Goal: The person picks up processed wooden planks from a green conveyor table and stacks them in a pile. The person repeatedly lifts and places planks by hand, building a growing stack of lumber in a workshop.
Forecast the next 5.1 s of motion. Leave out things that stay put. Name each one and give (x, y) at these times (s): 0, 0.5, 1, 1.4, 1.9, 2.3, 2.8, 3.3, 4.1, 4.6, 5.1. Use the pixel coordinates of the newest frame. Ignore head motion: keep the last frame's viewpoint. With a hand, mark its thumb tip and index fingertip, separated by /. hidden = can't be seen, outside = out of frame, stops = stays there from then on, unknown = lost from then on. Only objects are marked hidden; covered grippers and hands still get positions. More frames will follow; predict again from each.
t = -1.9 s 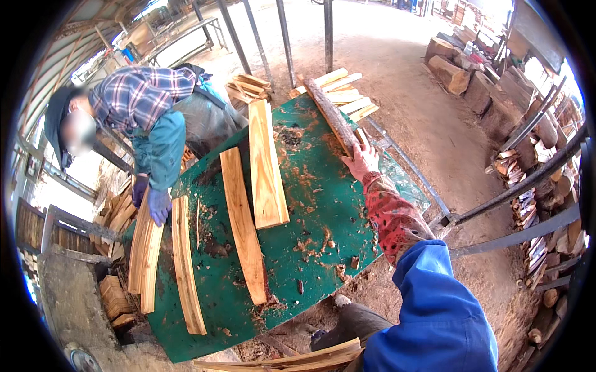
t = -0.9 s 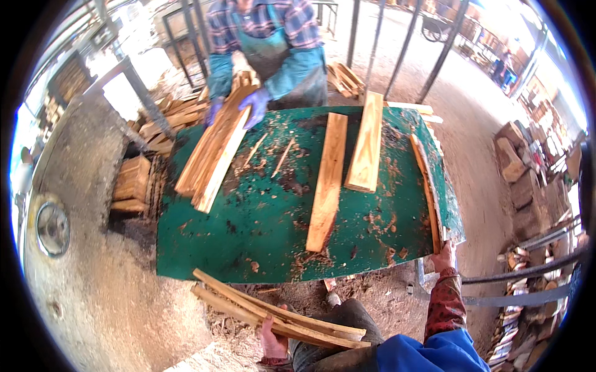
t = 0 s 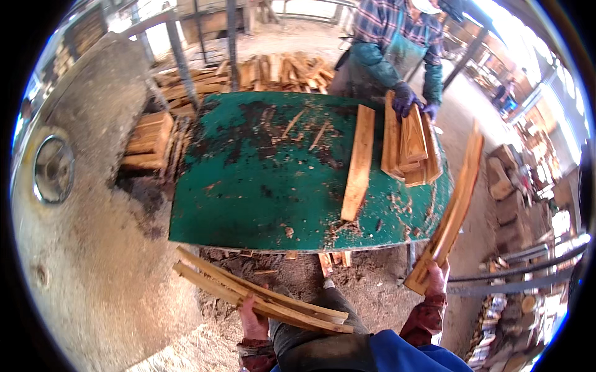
bundle of thin wooden planks: (259, 299) (249, 293) (237, 267) (230, 241) (237, 242) (238, 243) (228, 240) (236, 241) stops
dark bark-covered slab: (456, 206) (296, 186) (221, 208) (223, 214) (220, 216) (226, 218) (221, 217) (230, 218) (225, 215) (221, 214) (234, 226)
thin wooden stick: hidden hidden (274, 220) (274, 208) (269, 209) (273, 207) (242, 226) (239, 232) (239, 232) (237, 231) (224, 237)
broad pale wooden plank: hidden hidden (273, 67) (273, 67) (273, 67) (273, 67) (273, 67) (273, 67) (226, 176) (211, 173) (206, 186)
left hand: (251, 294)/(250, 286) (239, 289)/(240, 281) (221, 262)/(221, 259) (223, 231)/(222, 231) (230, 233)/(228, 233) (230, 235)/(228, 237) (232, 240)/(230, 237) stops
right hand: (428, 262)/(431, 250) (337, 279)/(341, 249) (293, 250)/(282, 224) (297, 234)/(282, 211) (289, 225)/(274, 212) (286, 208)/(278, 203) (254, 230)/(246, 222) (248, 181)/(244, 161) (265, 187)/(268, 179) (249, 190)/(253, 181) (250, 243)/(240, 224)

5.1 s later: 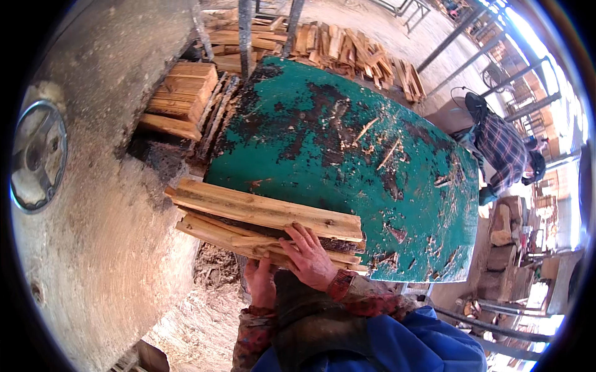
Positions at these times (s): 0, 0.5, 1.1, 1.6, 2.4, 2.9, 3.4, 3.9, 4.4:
dark bark-covered slab: (270, 232) (257, 229) (255, 229) hidden hidden hidden (267, 219) (272, 216) (263, 218)
thin wooden stick: (256, 242) (258, 242) (272, 241) (271, 241) (256, 240) (253, 239) (269, 239) (275, 236) (274, 239)
broad pale wooden plank: (268, 210) (263, 210) (253, 209) (250, 214) (279, 221) (308, 227) (404, 87) outside hidden
left hand: (266, 254)/(262, 244) (265, 253)/(262, 244) (267, 251)/(266, 246) (267, 251)/(266, 247) (259, 253)/(256, 247) (256, 250)/(254, 244) (259, 251)/(254, 244) (275, 260)/(267, 242) (273, 265)/(264, 250)
right hand: (289, 260)/(283, 239) (291, 254)/(286, 233) (309, 231)/(314, 204) (312, 230)/(314, 211) (367, 244)/(367, 229) (383, 244)/(378, 231) (462, 203)/(456, 190) (412, 1)/(407, 2) (308, 143)/(306, 132)

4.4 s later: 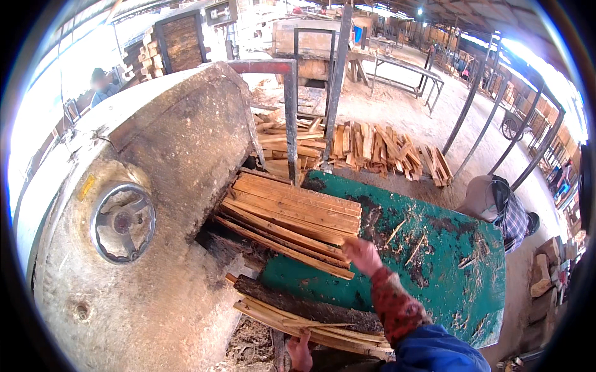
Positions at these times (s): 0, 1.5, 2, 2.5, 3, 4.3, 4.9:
bundle of thin wooden planks: (310, 331) (309, 330) (307, 329) (307, 328) (304, 328) (287, 323) (285, 320)
thin wooden stick: (315, 324) (317, 323) (311, 324) (314, 324) (312, 324) (300, 322) (303, 321)
reddish bark-covered slab: (282, 249) (292, 252) (275, 296) (279, 298) (283, 303) (255, 295) (244, 296)
orange plank with bark back: hidden (285, 269) (285, 269) (288, 268) (298, 288) (280, 287) (268, 284)
left hand: (312, 344)/(305, 332) (310, 329)/(310, 327) (308, 331)/(310, 327) (308, 331)/(310, 327) (306, 330)/(307, 326) (297, 328)/(296, 324) (302, 328)/(301, 323)
right hand: (346, 249)/(344, 239) (359, 268)/(360, 262) (353, 311)/(350, 304) (335, 293)/(337, 269) (345, 309)/(336, 295) (314, 298)/(319, 278) (328, 278)/(336, 263)

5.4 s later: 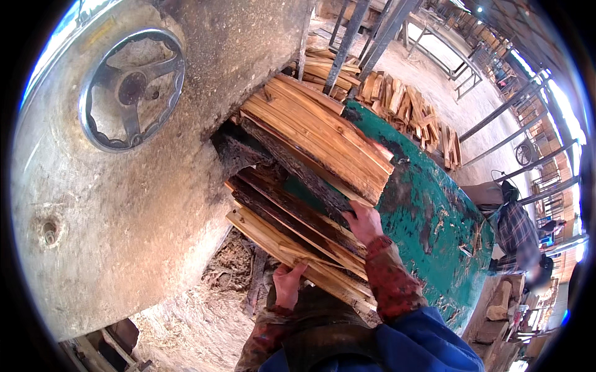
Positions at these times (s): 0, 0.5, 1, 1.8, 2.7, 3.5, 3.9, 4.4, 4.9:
orange plank with bark back: (300, 216) (332, 231) (314, 220) (274, 193) (272, 196) (287, 204) (296, 211) (302, 211) (284, 203)
rough dark bark slab: (298, 171) (315, 239) (297, 236) (269, 217) (266, 217) (283, 221) (288, 225) (298, 227) (286, 221)
narrow rough bark strip: hidden hidden hidden hidden hidden (332, 215) (332, 215) (372, 260) (347, 243)
pale plank with bark back: hidden hidden hidden (243, 134) (243, 134) (261, 151) (281, 156) (295, 185) (295, 185)
right hand: (344, 214)/(350, 204) (365, 285)/(367, 273) (347, 282)/(346, 258) (293, 227)/(295, 200) (292, 170)/(301, 153) (301, 177)/(309, 171) (336, 179)/(341, 174) (357, 237)/(367, 216) (336, 250)/(343, 226)

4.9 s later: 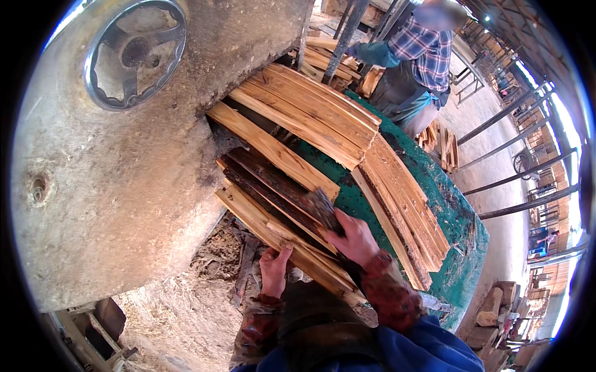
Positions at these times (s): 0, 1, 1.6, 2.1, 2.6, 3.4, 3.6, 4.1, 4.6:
orange plank with bark back: (275, 181) (285, 187) (316, 208) (297, 190) hidden hidden hidden hidden hidden
narrow rough bark strip: (337, 228) (289, 215) (332, 232) hidden hidden hidden hidden hidden hidden
pale plank with bark back: (273, 151) (262, 149) (284, 218) (244, 204) (261, 215) (247, 207) (246, 198) (265, 212) (298, 217)
left hand: (288, 245)/(289, 242) (290, 245)/(292, 242) (291, 247)/(289, 242) (298, 248)/(293, 240) (298, 244)/(293, 241) (302, 246)/(294, 241) (305, 246)/(296, 241) (298, 245)/(291, 240) (296, 246)/(284, 239)
right hand: (325, 234)/(333, 210) (321, 208)/(329, 175) (343, 274)/(346, 250) (292, 223)/(292, 197) (283, 205)/(286, 187) (211, 166)/(231, 168) (216, 163)/(231, 163) (284, 156)/(291, 130) (297, 151)/(298, 142)

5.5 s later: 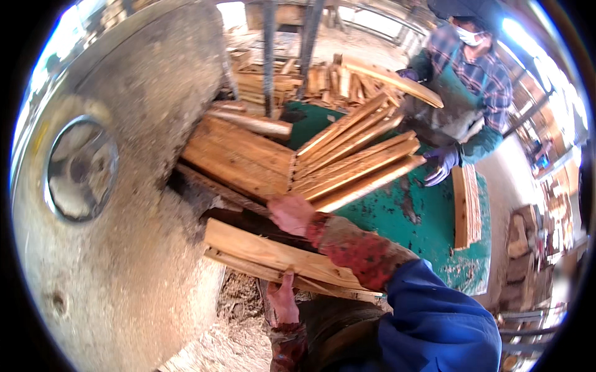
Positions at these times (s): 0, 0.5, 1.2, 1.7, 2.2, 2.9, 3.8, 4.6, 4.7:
bundle of thin wooden planks: (284, 277) (287, 277) (285, 277) (287, 276) (284, 276) (288, 280) (288, 281) (274, 281) (273, 282)
wooden strip with reddish bark: (228, 193) (233, 194) (222, 193) (219, 186) (252, 197) (280, 223) (279, 221) (261, 223) (258, 223)
left hand: (289, 272)/(279, 267) (294, 270)/(284, 267) (294, 269)/(288, 267) (296, 269)/(290, 268) (296, 271)/(288, 269) (293, 272)/(287, 271) (294, 272)/(288, 271) (276, 269)/(271, 267) (277, 270)/(271, 268)
right hand: (275, 214)/(276, 210) (287, 220)/(289, 216) (262, 220)/(266, 211) (246, 209)/(249, 201) (283, 204)/(279, 198) (314, 251)/(312, 230) (317, 246)/(309, 225) (298, 246)/(288, 225) (298, 246)/(290, 225)

